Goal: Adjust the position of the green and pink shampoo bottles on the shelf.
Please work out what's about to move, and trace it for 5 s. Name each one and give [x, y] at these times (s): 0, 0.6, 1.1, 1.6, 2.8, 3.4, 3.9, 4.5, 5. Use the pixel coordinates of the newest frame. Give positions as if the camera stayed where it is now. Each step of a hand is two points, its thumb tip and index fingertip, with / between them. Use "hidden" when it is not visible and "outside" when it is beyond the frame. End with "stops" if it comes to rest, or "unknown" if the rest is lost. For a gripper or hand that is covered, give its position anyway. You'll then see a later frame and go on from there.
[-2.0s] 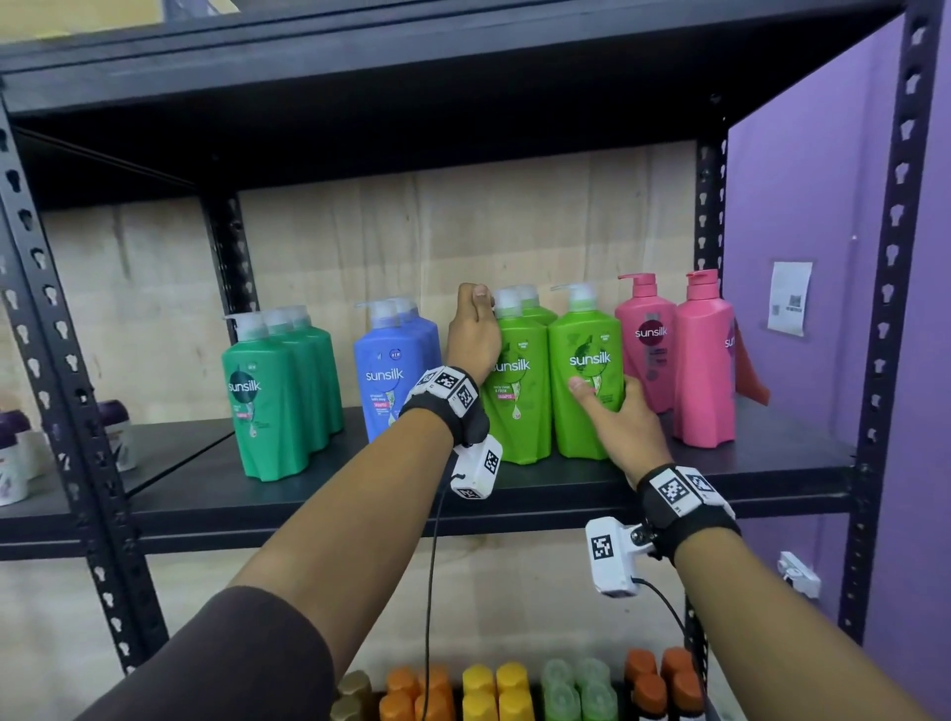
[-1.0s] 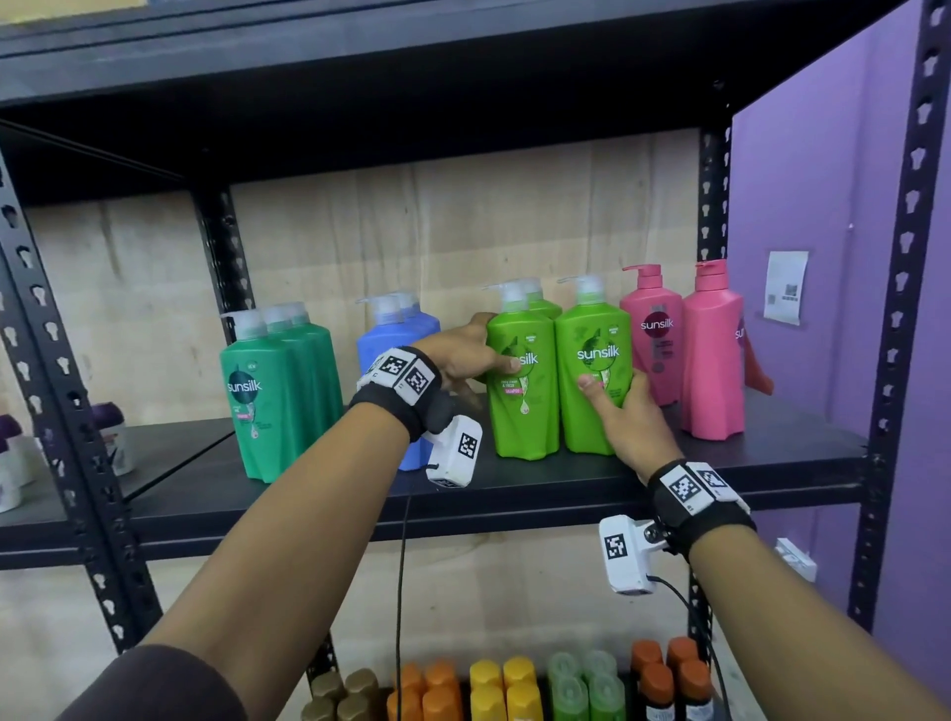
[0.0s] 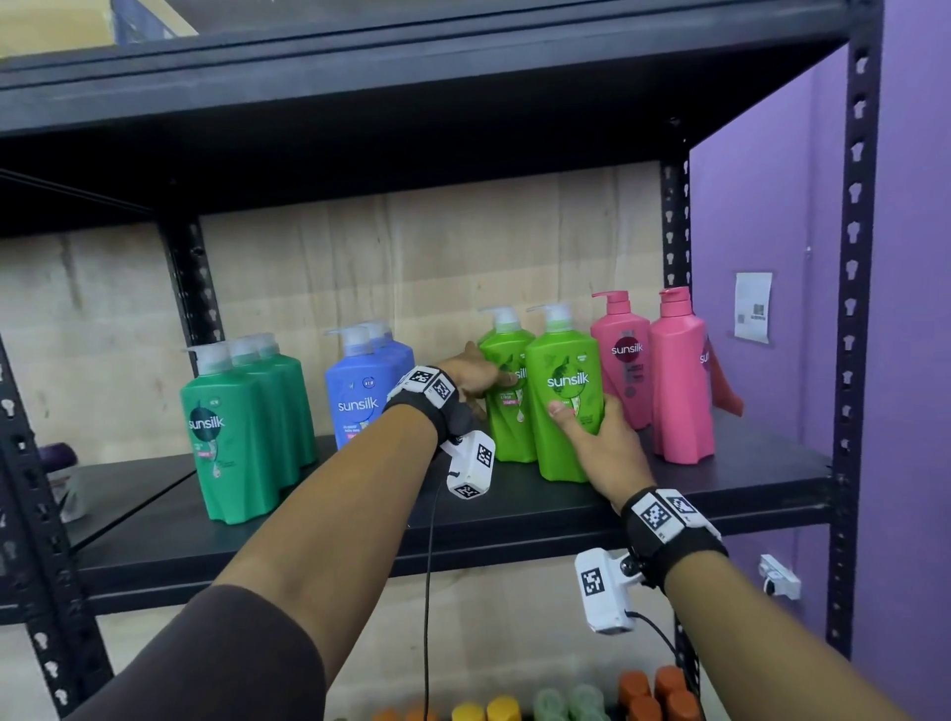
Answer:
lime green Sunsilk pump bottle: [566, 398] [563, 399] [537, 403] [525, 403] [524, 402] [541, 390] stops
lime green Sunsilk pump bottle: [510, 389] [510, 389] [499, 390] [495, 374] stops
pink Sunsilk pump bottle: [682, 382] [682, 382] [682, 382] [682, 382] [682, 382] [682, 382] [681, 381] [725, 379] [724, 381]
left hand: [513, 379]/[481, 356] [523, 382]/[519, 379] [506, 373]/[507, 366] [517, 406]/[514, 388] [505, 409]/[492, 405] [621, 409]/[604, 426] [627, 408]/[611, 421] [662, 360]/[642, 380] [640, 338]/[615, 332]
right hand: [553, 402]/[581, 398] [552, 401]/[579, 399] [551, 423]/[549, 398] [537, 425]/[536, 399] [553, 433]/[565, 415] [670, 418]/[671, 429] [674, 365]/[696, 313] [711, 369]/[742, 303] [706, 374]/[758, 305]

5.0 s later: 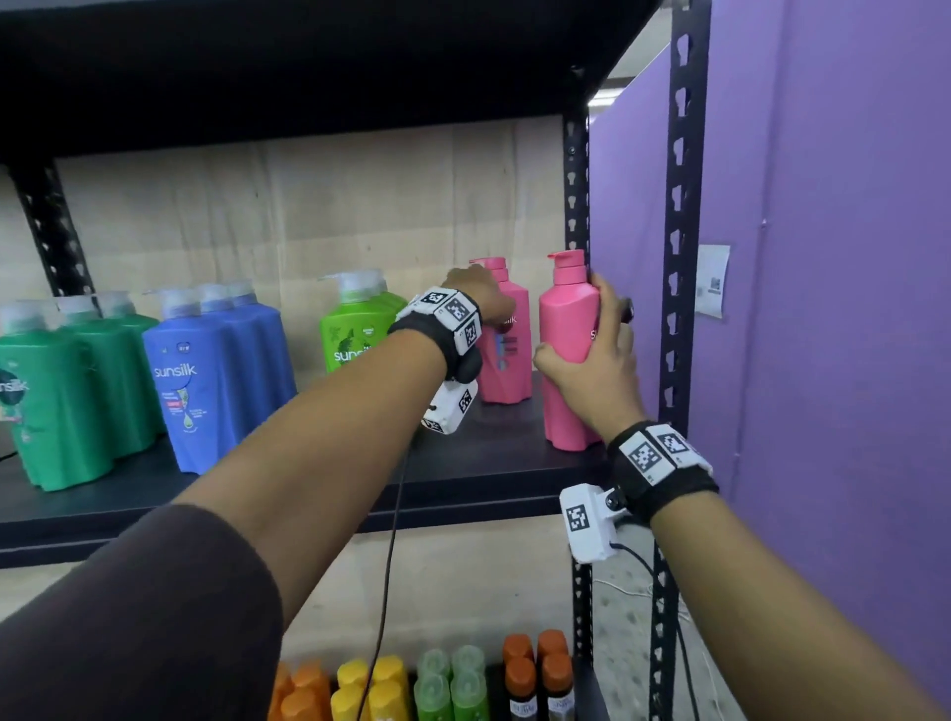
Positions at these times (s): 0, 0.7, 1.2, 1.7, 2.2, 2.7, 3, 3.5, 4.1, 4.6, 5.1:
pink Sunsilk pump bottle: [571, 357] [571, 357] [569, 356] [570, 358] [567, 358] [524, 365] [508, 359] stops
pink Sunsilk pump bottle: [502, 336] [504, 337] [507, 344] [505, 345] [504, 345] [479, 342] hidden hidden hidden hidden hidden
left hand: [503, 309]/[483, 302] [524, 314]/[483, 288] [528, 321]/[486, 290] [529, 323]/[484, 291] [525, 322]/[460, 289] [482, 349]/[501, 364] [480, 380]/[486, 369] [483, 393]/[487, 363] [510, 416]/[494, 398] [514, 404]/[490, 386] [510, 405]/[475, 366]
right hand: [541, 349]/[601, 277] [539, 356]/[604, 282] [538, 357]/[604, 281] [539, 358]/[605, 282] [536, 355]/[611, 283] [530, 364]/[546, 339] [512, 363]/[530, 337] [516, 363]/[534, 336] [492, 251]/[482, 251] [493, 251]/[472, 264] [492, 248]/[473, 261]

